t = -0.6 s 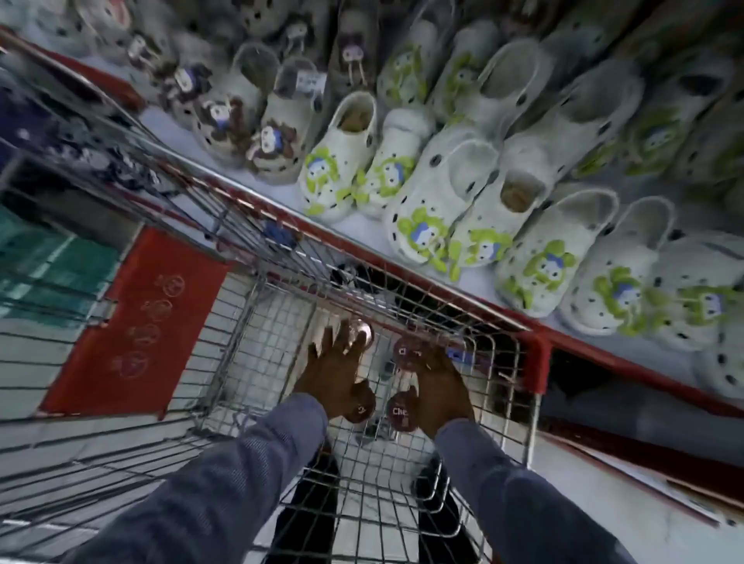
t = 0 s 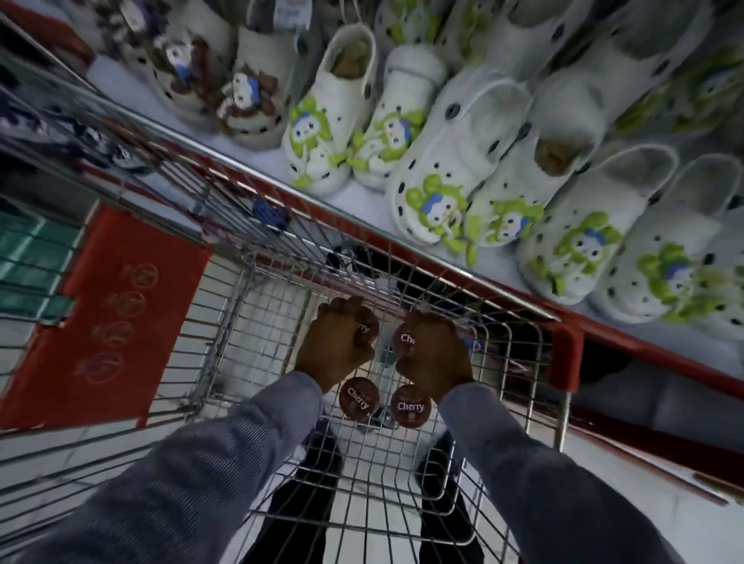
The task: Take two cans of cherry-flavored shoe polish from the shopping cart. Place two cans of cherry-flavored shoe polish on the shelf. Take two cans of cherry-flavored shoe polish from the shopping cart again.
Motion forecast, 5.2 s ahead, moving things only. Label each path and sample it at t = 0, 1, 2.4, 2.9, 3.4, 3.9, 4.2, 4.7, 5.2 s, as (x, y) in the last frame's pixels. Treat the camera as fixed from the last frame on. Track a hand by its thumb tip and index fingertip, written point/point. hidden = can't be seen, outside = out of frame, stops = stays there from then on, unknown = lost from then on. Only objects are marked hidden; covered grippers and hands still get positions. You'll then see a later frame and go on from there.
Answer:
round Cherry shoe polish tin: (358, 398) hidden hidden hidden (370, 311) hidden hidden hidden hidden
round Cherry shoe polish tin: (410, 406) (410, 406) (410, 406) (431, 366) (484, 265) hidden hidden hidden hidden

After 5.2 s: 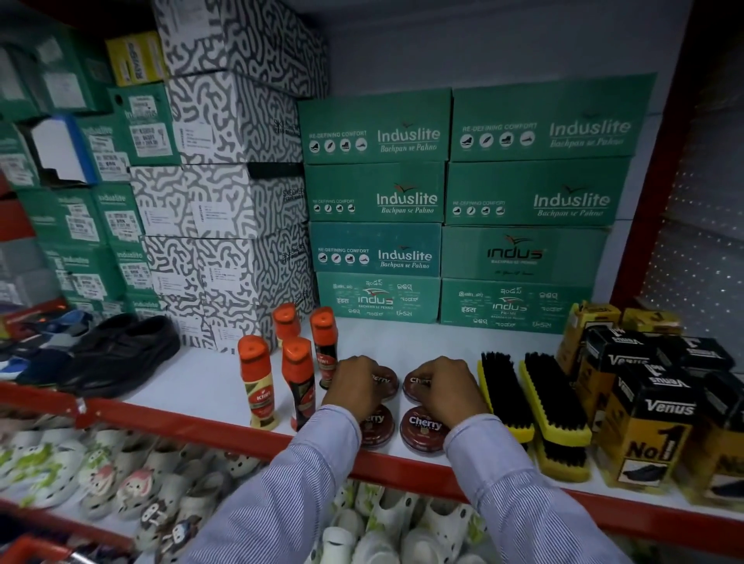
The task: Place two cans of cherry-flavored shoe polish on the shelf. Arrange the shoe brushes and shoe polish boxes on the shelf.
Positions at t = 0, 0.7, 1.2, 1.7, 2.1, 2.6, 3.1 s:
yellow shoe brush with black bristles: (503, 397) (503, 397) (503, 397) (507, 393) (512, 393) (525, 395) (525, 395)
yellow shoe brush with black bristles: (553, 399) (553, 399) (553, 399) (549, 393) (551, 392) (566, 385) (585, 377)
black and yellow Venus polish box: (715, 440) (715, 440) (715, 440) (715, 440) (715, 440) (707, 415) (699, 391)
left hand: (392, 381)/(398, 377) (392, 425)/(393, 418) (387, 427)/(385, 418) (526, 436)/(532, 390) (522, 436)/(533, 402) (659, 396)/(667, 343) (645, 397)/(674, 372)
right hand: (417, 392)/(405, 390) (408, 434)/(406, 421) (416, 429)/(412, 411) (570, 424)/(544, 392) (584, 435)/(545, 390) (731, 406)/(715, 339) (732, 421)/(721, 356)

